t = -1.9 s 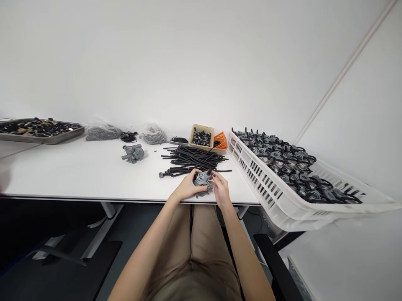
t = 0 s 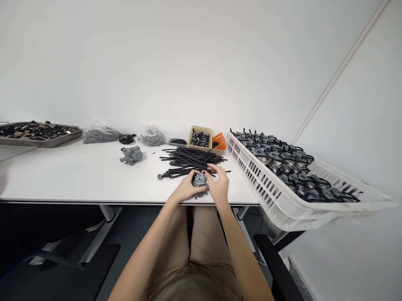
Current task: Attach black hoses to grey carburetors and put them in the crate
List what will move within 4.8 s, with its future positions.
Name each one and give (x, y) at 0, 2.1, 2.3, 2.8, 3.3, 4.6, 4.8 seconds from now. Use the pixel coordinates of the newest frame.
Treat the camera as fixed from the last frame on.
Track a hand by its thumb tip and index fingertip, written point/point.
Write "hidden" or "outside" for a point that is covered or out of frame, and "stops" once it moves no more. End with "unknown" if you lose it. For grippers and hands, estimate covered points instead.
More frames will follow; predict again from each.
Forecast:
grey carburetor: (200, 182) (198, 193) (198, 192) (197, 191) (192, 180) stops
black rubber hose: hidden hidden hidden (230, 153) (219, 171) (234, 177) (228, 178)
left hand: (206, 187)/(202, 176) (200, 180)/(203, 179) (200, 178)/(202, 178) (200, 177)/(202, 179) (189, 166)/(196, 173) (190, 169)/(190, 169) (192, 169)/(190, 167)
right hand: (206, 172)/(208, 166) (194, 177)/(192, 178) (201, 168)/(199, 169) (241, 153)/(244, 147) (221, 171)/(225, 172) (204, 177)/(205, 183) (204, 178)/(205, 186)

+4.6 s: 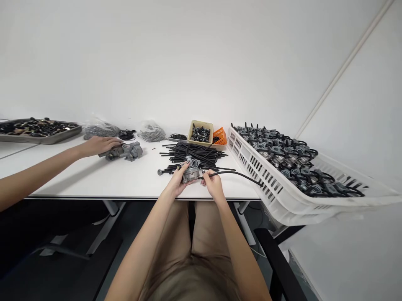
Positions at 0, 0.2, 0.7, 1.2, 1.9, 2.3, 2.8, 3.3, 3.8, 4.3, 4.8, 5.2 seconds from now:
black rubber hose: (234, 172) (228, 173) (232, 179) (230, 177) (230, 180) (230, 180) (229, 181) (230, 179) (230, 178) (230, 178) (229, 182) (228, 183)

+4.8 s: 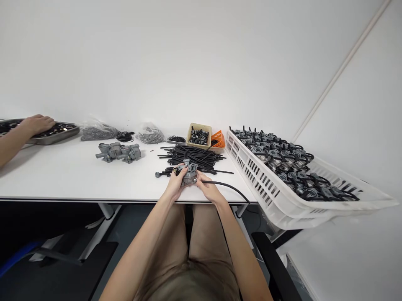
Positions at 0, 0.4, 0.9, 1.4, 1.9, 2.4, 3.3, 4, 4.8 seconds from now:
grey carburetor: (190, 173) (189, 173) (190, 175) (189, 175) (188, 177) (189, 178) (190, 179) stops
black rubber hose: (226, 185) (225, 186) (198, 172) (193, 164) (184, 166) (183, 169) (183, 171) stops
right hand: (194, 179)/(196, 186) (194, 179)/(197, 186) (193, 182)/(202, 175) (192, 182)/(198, 172) (192, 184)/(198, 168) (195, 186)/(199, 163) (195, 189)/(198, 164) (196, 189)/(198, 167) (196, 186)/(198, 169)

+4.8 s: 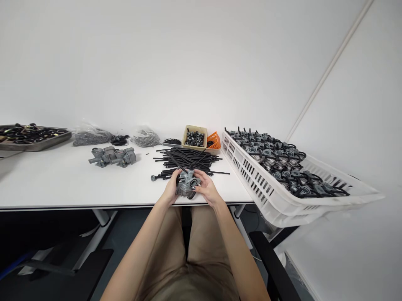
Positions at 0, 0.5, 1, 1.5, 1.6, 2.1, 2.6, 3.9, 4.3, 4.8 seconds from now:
right hand: (192, 189)/(194, 171) (192, 188)/(194, 171) (192, 189)/(195, 171) (193, 189)/(195, 171) (192, 189)/(195, 172) (193, 188)/(195, 172) (193, 188)/(195, 172) (194, 189)/(196, 168) (194, 189)/(197, 167) (195, 178)/(200, 168)

